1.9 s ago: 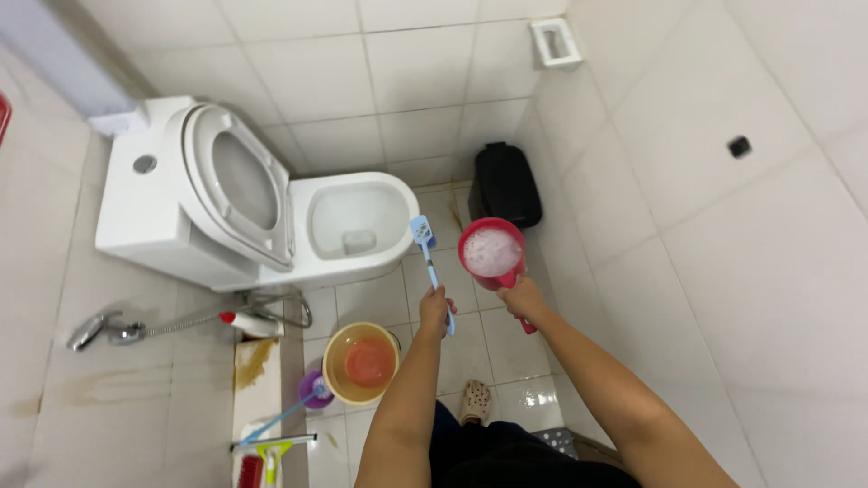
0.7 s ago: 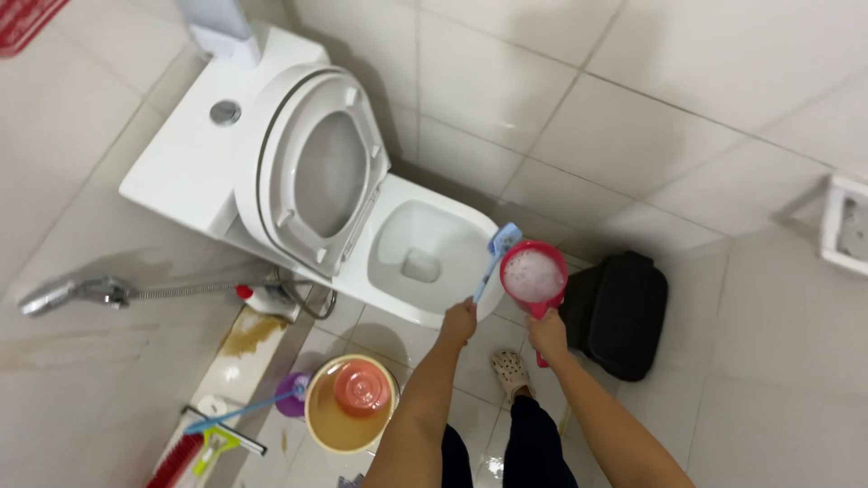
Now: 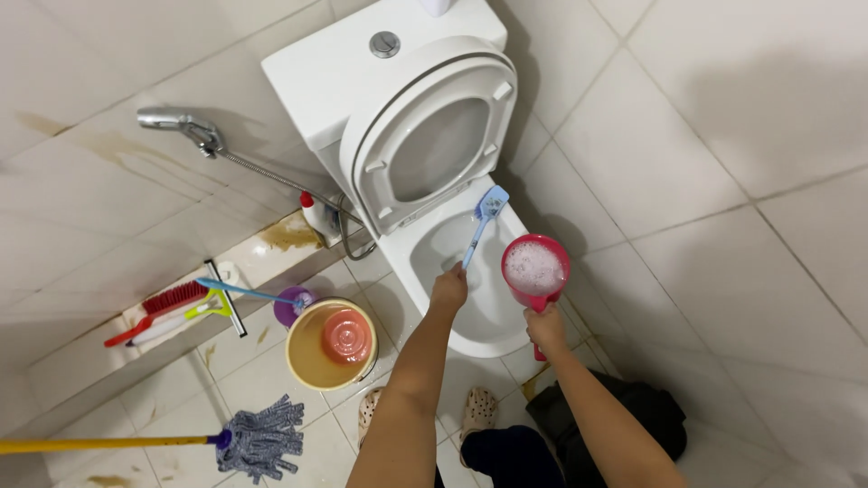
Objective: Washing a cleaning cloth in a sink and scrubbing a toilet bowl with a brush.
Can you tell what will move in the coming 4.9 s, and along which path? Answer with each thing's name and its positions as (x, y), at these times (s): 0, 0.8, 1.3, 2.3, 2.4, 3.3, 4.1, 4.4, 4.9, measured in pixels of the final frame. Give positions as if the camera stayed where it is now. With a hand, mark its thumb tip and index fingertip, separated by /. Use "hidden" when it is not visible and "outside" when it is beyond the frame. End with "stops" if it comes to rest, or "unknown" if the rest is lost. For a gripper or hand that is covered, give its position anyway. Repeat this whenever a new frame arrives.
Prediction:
light blue toilet brush: (473, 241) (422, 256) (417, 281) (411, 258) (413, 246) (526, 164) (421, 273) (393, 261) (334, 290)
red plastic water dipper: (536, 272) (505, 256) (501, 260) (512, 185) (516, 166) (605, 167) (543, 243) (492, 256) (402, 251)
left hand: (463, 271)/(463, 263) (412, 294)/(412, 286) (406, 318)/(400, 323) (392, 326)/(390, 317) (394, 312)/(393, 305) (514, 220)/(504, 204) (403, 311)/(399, 295) (375, 326)/(367, 305) (405, 333)/(390, 329)
right hand: (526, 309)/(530, 315) (502, 296)/(510, 297) (499, 304)/(508, 302) (504, 228)/(513, 235) (507, 207)/(519, 220) (603, 205)/(608, 209) (537, 290)/(540, 286) (489, 311)/(492, 308) (411, 301)/(406, 304)

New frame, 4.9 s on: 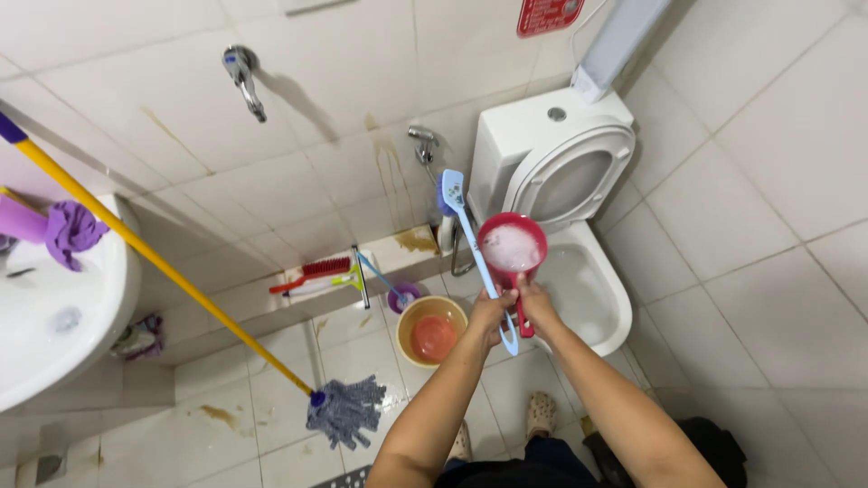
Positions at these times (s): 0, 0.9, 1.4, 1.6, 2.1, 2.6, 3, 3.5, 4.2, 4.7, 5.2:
light blue toilet brush: (476, 252) (470, 171) (519, 154) (513, 162) (535, 171) (543, 260) (511, 314) (513, 330) (522, 311) (500, 306) (501, 311)
red plastic water dipper: (513, 249) (501, 156) (528, 119) (515, 126) (515, 126) (515, 126) (515, 126) (515, 126) (515, 126) (524, 171) (607, 160)
white toilet seat: (570, 183) (570, 183) (570, 183) (570, 183) (589, 178) (585, 273) (576, 320) (547, 325) stops
left hand: (516, 291)/(504, 288) (515, 205)/(504, 204) (543, 213)/(539, 214) (543, 210)/(539, 209) (547, 223)/(547, 227) (531, 311)/(525, 309) (495, 360)/(490, 362) (508, 372)/(503, 374) (517, 334)/(515, 337) (478, 326)/(480, 330) (475, 329)/(470, 338)
right hand: (522, 274)/(509, 283) (518, 173)/(508, 187) (543, 131)/(525, 146) (557, 157)/(552, 161) (568, 155)/(566, 163) (594, 311)/(600, 310) (574, 383)/(576, 381) (577, 364)/(573, 361) (549, 231)/(541, 232) (514, 195)/(513, 199) (580, 206)/(590, 209)

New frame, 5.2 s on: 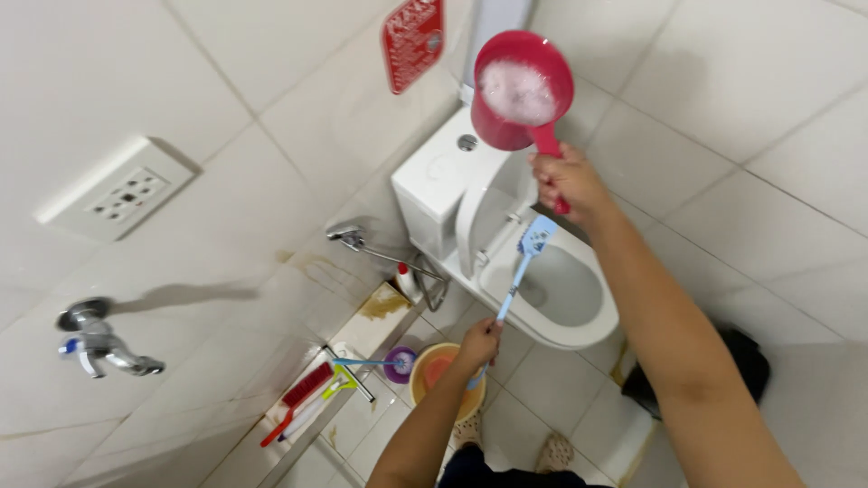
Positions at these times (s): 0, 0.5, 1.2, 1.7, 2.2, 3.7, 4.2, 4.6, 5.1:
light blue toilet brush: (514, 289) (548, 292) (539, 311) (519, 312) (502, 311) (483, 290) (512, 238) (475, 298) (500, 338)
red plastic water dipper: (521, 92) (652, 217) (602, 250) (580, 257) (555, 260) (539, 243) (558, 216) (556, 257) (578, 339)
left hand: (502, 321)/(503, 330) (549, 322)/(541, 312) (547, 341)/(540, 334) (525, 340)/(518, 334) (506, 335)/(502, 329) (490, 319)/(480, 308) (512, 256)/(509, 247) (477, 328)/(471, 316) (499, 367)/(499, 353)
right hand: (531, 160)/(541, 156) (657, 269)/(665, 269) (615, 295)/(623, 295) (585, 300)/(594, 300) (557, 302)/(565, 300) (540, 279)/(546, 275) (550, 246)/(560, 248) (556, 288)/(560, 288) (563, 375)/(568, 376)

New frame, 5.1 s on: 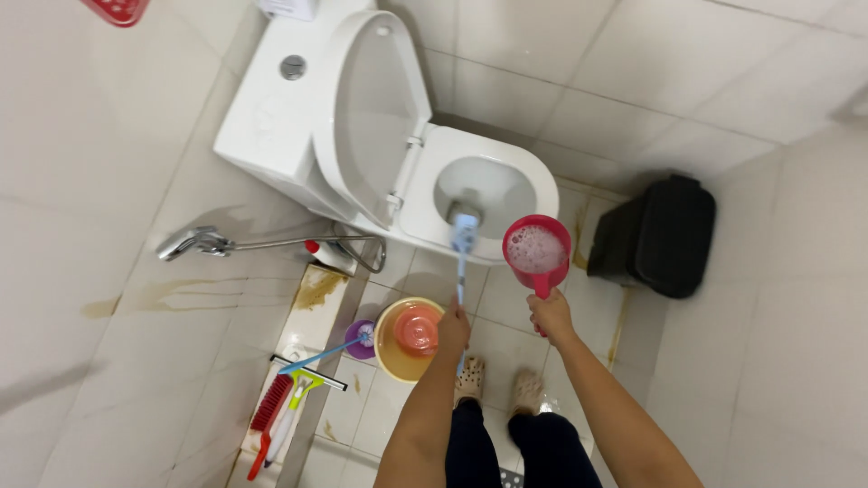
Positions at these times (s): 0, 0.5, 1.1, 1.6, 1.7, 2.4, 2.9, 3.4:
light blue toilet brush: (461, 278) (520, 245) (435, 242) (400, 331) (383, 371) outside outside outside
red plastic water dipper: (537, 252) (577, 257) (524, 231) (473, 277) (441, 299) outside outside outside
left hand: (467, 307)/(464, 292) (512, 265)/(513, 252) (435, 265)/(432, 253) (420, 374)/(418, 369) (408, 407)/(408, 405) outside outside outside
right hand: (529, 297)/(535, 295) (560, 298)/(567, 298) (517, 279)/(524, 279) (496, 322)/(502, 320) (475, 338)/(480, 334) outside outside outside

